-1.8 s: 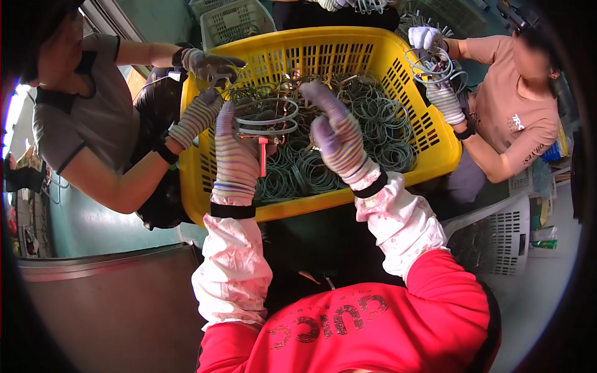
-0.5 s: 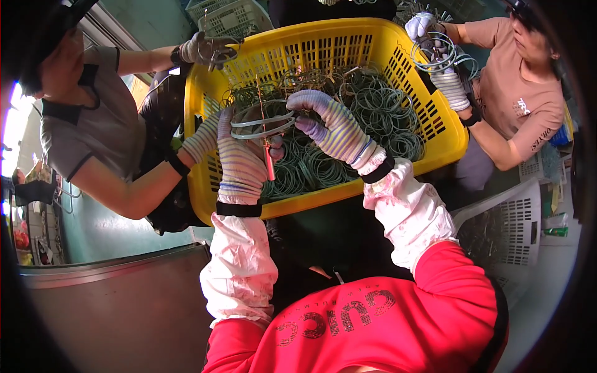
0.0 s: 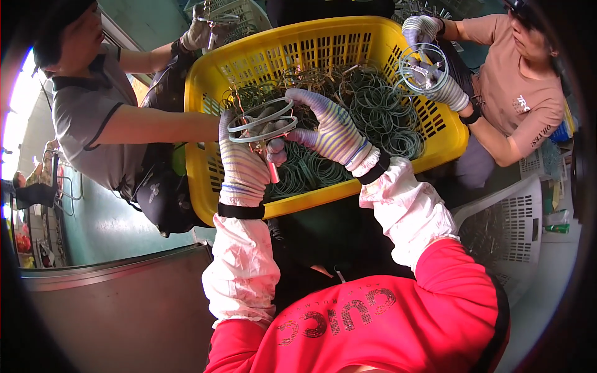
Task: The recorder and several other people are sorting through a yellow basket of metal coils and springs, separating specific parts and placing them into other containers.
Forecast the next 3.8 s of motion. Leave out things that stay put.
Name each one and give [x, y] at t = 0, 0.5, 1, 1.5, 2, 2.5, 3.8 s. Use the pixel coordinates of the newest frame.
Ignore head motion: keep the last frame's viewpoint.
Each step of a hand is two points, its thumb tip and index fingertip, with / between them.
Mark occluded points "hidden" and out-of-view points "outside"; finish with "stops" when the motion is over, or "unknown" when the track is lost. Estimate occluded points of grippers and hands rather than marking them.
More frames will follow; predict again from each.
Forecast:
wire rack loaded with grey rings: [262, 124] [264, 128] [258, 116] [283, 112] [268, 121] [277, 123] [301, 127]
grey metal ring: hidden hidden hidden hidden [342, 86] [340, 85] [313, 110]
left hand: [222, 110]/[275, 108] [223, 111]/[267, 106] [213, 108]/[250, 95] [234, 104]/[265, 88] [220, 115]/[242, 95] [237, 110]/[250, 98] [317, 135]/[292, 106]
right hand: [288, 140]/[289, 94] [291, 137]/[293, 94] [312, 160]/[313, 154] [323, 156]/[321, 141] [343, 80]/[337, 74] [342, 92]/[338, 76] [307, 109]/[303, 98]

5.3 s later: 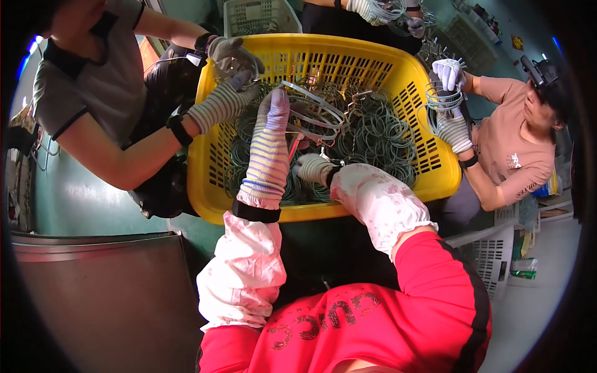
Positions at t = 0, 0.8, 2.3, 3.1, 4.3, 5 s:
wire rack loaded with grey rings: [312, 114] [313, 111] [327, 111] [337, 131] [343, 139] [337, 122]
grey metal ring: hidden hidden hidden [371, 104] [359, 120] hidden
left hand: [316, 80]/[328, 84] [298, 87]/[284, 78] [307, 86]/[296, 78] [337, 110]/[322, 98] [357, 136]/[336, 102] [341, 110]/[321, 89]
right hand: [315, 155]/[318, 150] [376, 85]/[360, 82] [347, 112]/[342, 106] [395, 97]/[380, 104] [366, 142]/[363, 138] [397, 100]/[380, 107]

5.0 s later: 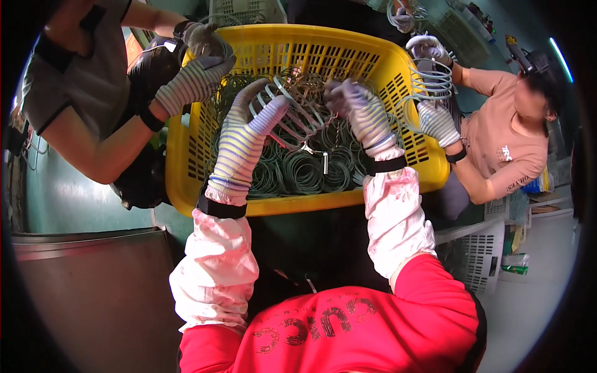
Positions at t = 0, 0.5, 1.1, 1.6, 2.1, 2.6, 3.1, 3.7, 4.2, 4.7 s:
wire rack loaded with grey rings: [290, 115] [299, 99] [284, 112] [297, 116] [297, 118] [303, 123] [302, 124] [302, 127] [292, 116] [297, 120]
grey metal ring: hidden hidden [341, 102] [326, 106] [321, 111] [320, 117] hidden hidden hidden hidden
left hand: [290, 102]/[273, 84] [288, 79]/[282, 70] [282, 99]/[264, 81] [313, 128]/[293, 94] [314, 134]/[296, 97] [315, 140]/[297, 102] [289, 113]/[283, 98] [292, 112]/[281, 96] [258, 92]/[286, 102] [259, 93]/[291, 98]
right hand: [356, 88]/[340, 97] [281, 164]/[282, 157] [362, 92]/[343, 88] [350, 95]/[337, 102] [342, 96]/[323, 98] [327, 103]/[321, 113] [327, 102]/[315, 102] [315, 104]/[315, 102] [339, 102]/[324, 99] [338, 127]/[328, 120]

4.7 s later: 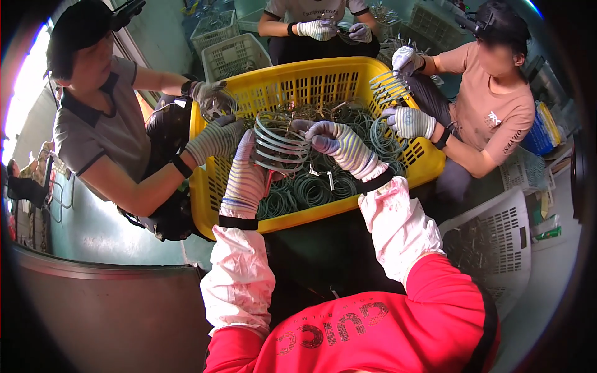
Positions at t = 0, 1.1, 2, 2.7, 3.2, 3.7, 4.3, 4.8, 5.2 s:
wire rack loaded with grey rings: [281, 145] [449, 109] hidden hidden hidden hidden hidden hidden hidden
left hand: [247, 130]/[275, 129] [279, 158]/[271, 129] [295, 187]/[292, 179] [311, 188]/[305, 146] [283, 149]/[209, 128] [276, 148]/[244, 141] [248, 136]/[234, 94] [248, 136]/[225, 126] [282, 147]/[282, 133]
right hand: [314, 142]/[305, 139] [426, 152]/[422, 138] [431, 310]/[432, 311] [348, 185]/[345, 143] [302, 135]/[343, 82] [298, 130]/[306, 120] [293, 126]/[272, 81] [303, 119]/[316, 107] [272, 192]/[272, 169]

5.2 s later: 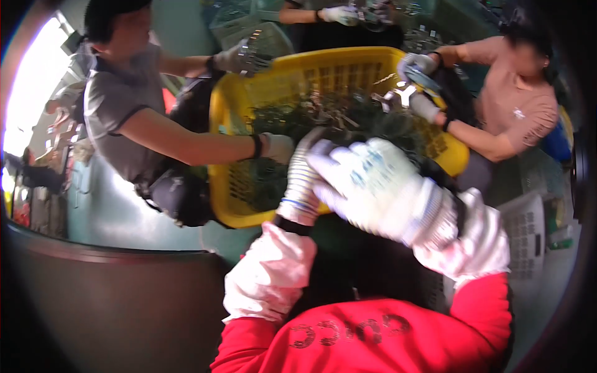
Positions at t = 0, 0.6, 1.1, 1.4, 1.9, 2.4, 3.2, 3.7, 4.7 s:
three-pronged copper wire rack: [346, 166] [346, 166] [346, 166] [346, 166] [346, 166] [346, 166] [348, 148] [339, 141] [297, 158]
left hand: [325, 141]/[323, 126] [341, 143]/[342, 135] [365, 150]/[364, 142] [347, 137]/[344, 128] [442, 224]/[444, 235] [405, 187]/[414, 180] [310, 130]/[309, 121] [314, 123]/[335, 127] [318, 162]/[318, 144]
right hand: [323, 189]/[322, 164] [331, 139]/[324, 117] [355, 98]/[347, 88] [329, 102]/[321, 94] [294, 121]/[287, 116] [334, 140]/[332, 138] [366, 152]/[372, 149] [360, 149]/[360, 138] [334, 125]/[332, 121]

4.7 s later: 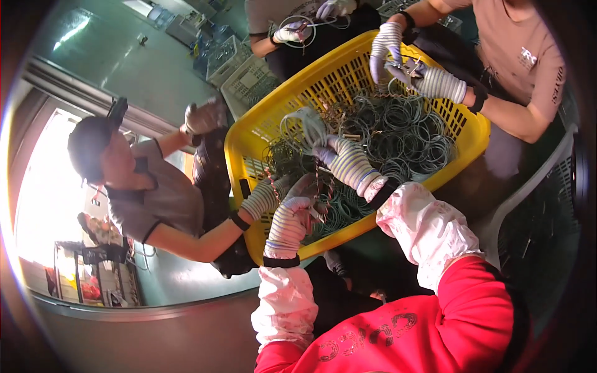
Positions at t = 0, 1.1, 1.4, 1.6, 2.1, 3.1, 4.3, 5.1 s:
three-pronged copper wire rack: [300, 189] [290, 186] [287, 181] [282, 178] [275, 178] [295, 171] [299, 184] [301, 194]
handful of grey metal rings: hidden hidden [324, 153] [305, 181] [301, 192] [318, 135] [295, 172] [296, 187]
left hand: [306, 198]/[309, 174] [241, 189]/[270, 166] [237, 191]/[269, 163] [235, 194]/[264, 161] [227, 197]/[250, 162] [306, 176]/[282, 158] [276, 168]/[294, 160] [264, 169]/[289, 161]
right hand: [318, 152]/[317, 147] [332, 143]/[335, 135] [326, 143]/[331, 133] [305, 178]/[308, 162] [307, 188]/[307, 180] [343, 122]/[326, 126] [303, 200]/[295, 155] [296, 199]/[290, 177]

